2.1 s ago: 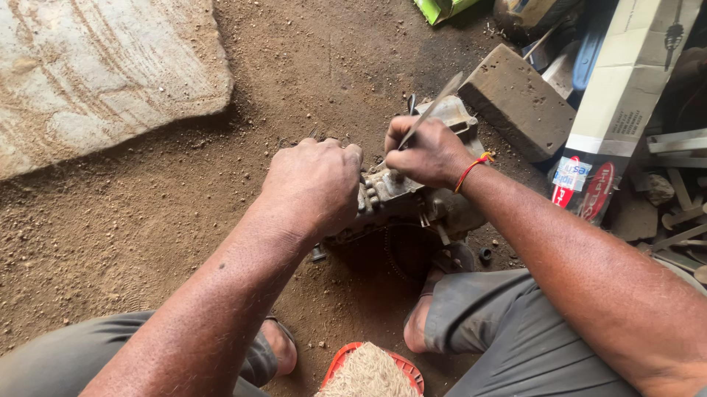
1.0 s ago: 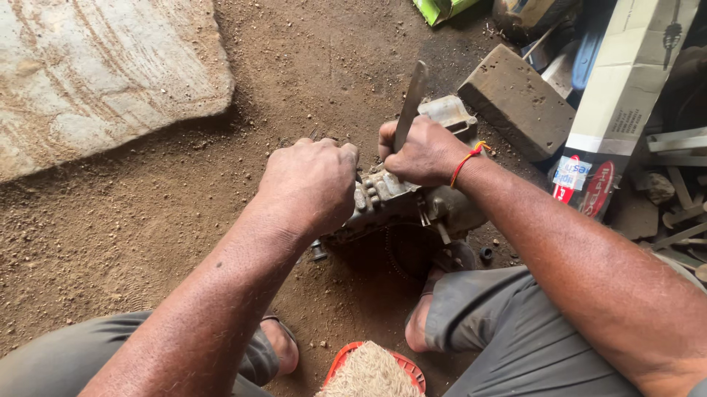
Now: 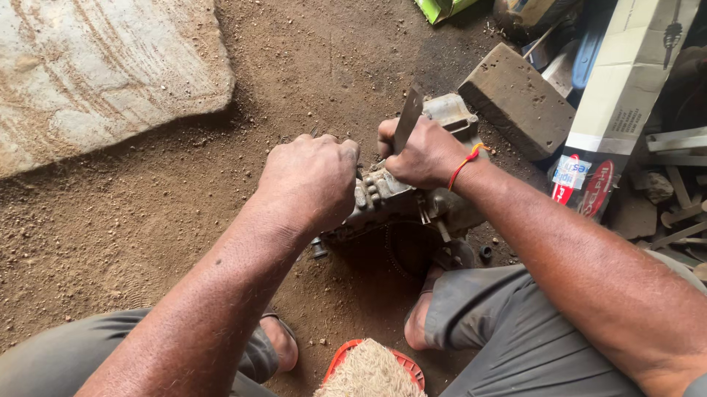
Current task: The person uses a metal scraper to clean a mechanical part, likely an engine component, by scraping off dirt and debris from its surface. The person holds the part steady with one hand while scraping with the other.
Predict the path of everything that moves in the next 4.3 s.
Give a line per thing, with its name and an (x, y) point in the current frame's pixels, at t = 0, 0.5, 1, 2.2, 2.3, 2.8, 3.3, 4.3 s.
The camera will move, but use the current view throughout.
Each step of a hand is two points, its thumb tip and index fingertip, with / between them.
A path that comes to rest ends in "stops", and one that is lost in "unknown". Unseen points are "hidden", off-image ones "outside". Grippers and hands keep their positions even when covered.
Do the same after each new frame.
flat metal scraper blade: (405, 125) (432, 118) (425, 122) (419, 134) (431, 119) (430, 119) (418, 124) (442, 165)
left hand: (337, 175)/(338, 171) (334, 173)/(335, 173) (313, 212)/(304, 191) (308, 262)/(321, 189) (307, 259)/(320, 192) (309, 267)/(319, 189) (307, 266)/(319, 190) (318, 273)/(315, 182)
right hand: (391, 157)/(390, 153) (398, 149)/(393, 143) (396, 159)/(394, 154) (389, 161)/(382, 158) (402, 152)/(392, 146) (392, 160)/(386, 153) (398, 157)/(394, 151) (424, 169)/(412, 167)

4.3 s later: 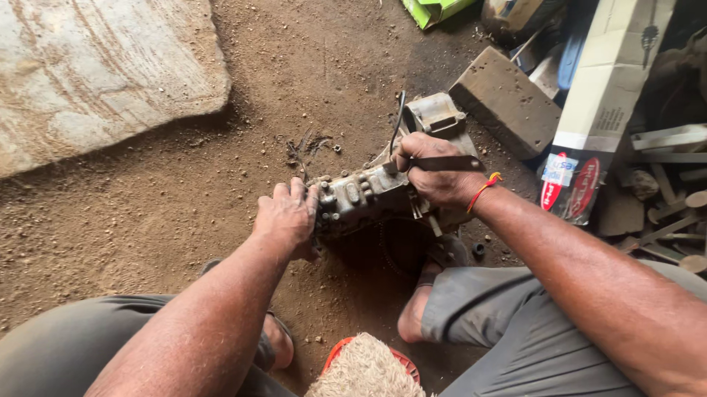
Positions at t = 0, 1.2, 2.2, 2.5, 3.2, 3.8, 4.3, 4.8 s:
flat metal scraper blade: (433, 163) (470, 145) (458, 130) (453, 129) (456, 137) (452, 142) (455, 133) (451, 148)
left hand: (317, 268)/(314, 182) (296, 211)/(308, 180) (299, 213)/(309, 179) (310, 237)/(308, 180) (312, 255)/(310, 183) (298, 210)/(309, 181) (317, 258)/(310, 178) (303, 214)/(311, 180)
right hand: (417, 167)/(405, 166) (438, 156)/(430, 151) (440, 150)/(431, 147) (431, 142)/(421, 138) (435, 142)/(428, 138) (433, 142)/(424, 136) (433, 154)/(426, 155) (431, 147)/(424, 145)

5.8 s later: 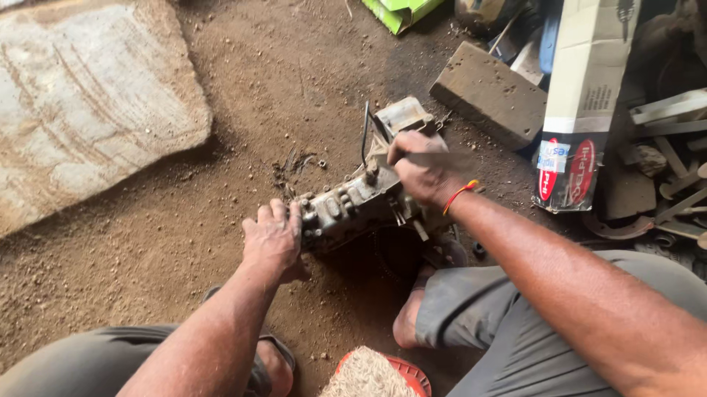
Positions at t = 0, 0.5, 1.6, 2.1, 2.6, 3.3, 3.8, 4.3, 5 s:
flat metal scraper blade: (420, 159) (419, 151) (420, 142) (425, 150) (419, 166) (437, 131) (431, 137) (421, 131) (436, 103)
left hand: (293, 241)/(294, 197) (288, 230)/(295, 199) (290, 240)/(294, 201) (304, 277)/(293, 200) (298, 251)/(295, 200) (308, 279)/(292, 201) (295, 239)/(296, 196) (301, 242)/(296, 195) (308, 277)/(293, 200)
right hand: (399, 159)/(395, 159) (400, 163)/(393, 163) (401, 164)/(391, 166) (400, 155)/(393, 153) (398, 167)/(384, 165) (406, 150)/(397, 150) (405, 157)/(398, 160) (400, 149)/(397, 149) (419, 128)/(411, 130)

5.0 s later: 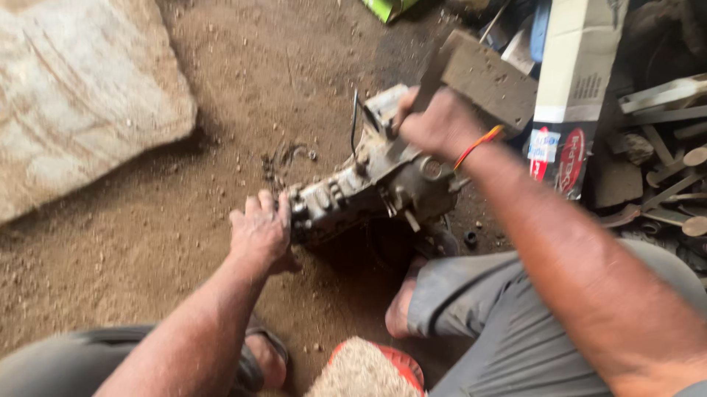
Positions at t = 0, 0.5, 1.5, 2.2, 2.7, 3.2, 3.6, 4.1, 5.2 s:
flat metal scraper blade: (423, 97) (460, 74) (410, 122) (422, 110) (431, 98) (409, 112) (400, 129) (399, 113) (390, 125)
left hand: (297, 276)/(279, 199) (298, 280)/(278, 196) (297, 278)/(281, 197) (294, 274)/(277, 199) (290, 264)/(278, 198) (297, 276)/(279, 199) (283, 228)/(284, 200) stops
right hand: (406, 123)/(398, 125) (429, 107)/(415, 109) (392, 134)/(383, 137) (397, 126)/(392, 125) (387, 135)/(385, 127) (376, 135)/(382, 129) (370, 142)/(381, 137) (373, 136)/(378, 132) (368, 149)/(373, 147)

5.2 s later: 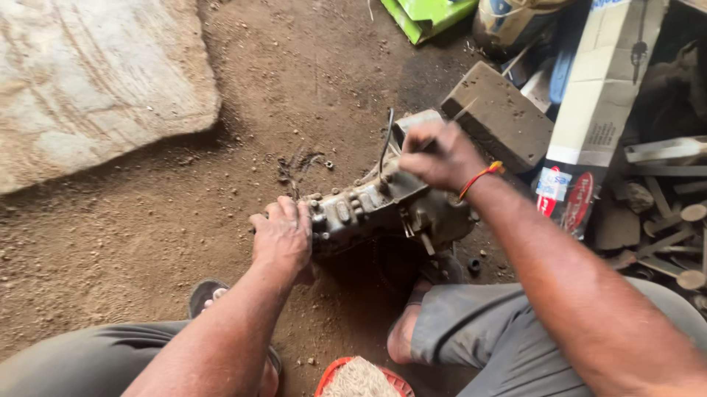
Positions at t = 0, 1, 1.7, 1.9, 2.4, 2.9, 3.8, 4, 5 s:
flat metal scraper blade: (429, 141) (417, 142) (404, 149) (400, 152) (415, 139) (403, 154) (587, 110) (530, 143) (398, 166)
small dark rag: hidden hidden (325, 174) (328, 176) (342, 206) (340, 163) (375, 183) (336, 205) (337, 178)
left hand: (295, 231)/(298, 200) (304, 272)/(295, 198) (317, 187)/(309, 172) (335, 189)/(320, 174) (352, 168)/(344, 171) (338, 144)/(326, 139) (371, 209)/(383, 199) (328, 200)/(331, 186) (327, 180)/(332, 167)
right hand: (403, 162)/(406, 160) (395, 171)/(402, 170) (378, 175)/(384, 176) (371, 171)/(381, 171) (382, 168)/(393, 165) (373, 176)/(381, 179) (472, 123)/(479, 127) (446, 150)/(454, 144) (364, 183)/(368, 177)

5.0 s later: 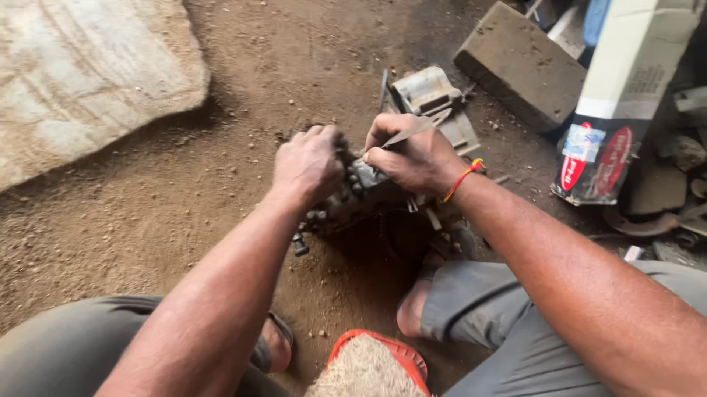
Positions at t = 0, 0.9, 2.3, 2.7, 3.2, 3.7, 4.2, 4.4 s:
flat metal scraper blade: (402, 136) (454, 87) (399, 161) (382, 150) (374, 121) (369, 123) (391, 107) (390, 103)
small dark rag: (340, 152) (351, 173) (312, 201) (319, 199) stops
left hand: (330, 155)/(335, 140) (348, 159)/(351, 157) (306, 194)/(313, 173) (312, 194)/(316, 169) stops
right hand: (365, 157)/(370, 150) (390, 78)/(383, 86) (385, 167)/(387, 160) (395, 166)/(395, 160) (372, 168)/(371, 155) (381, 163)/(382, 156) (375, 155)/(374, 146) (385, 149)/(385, 138)

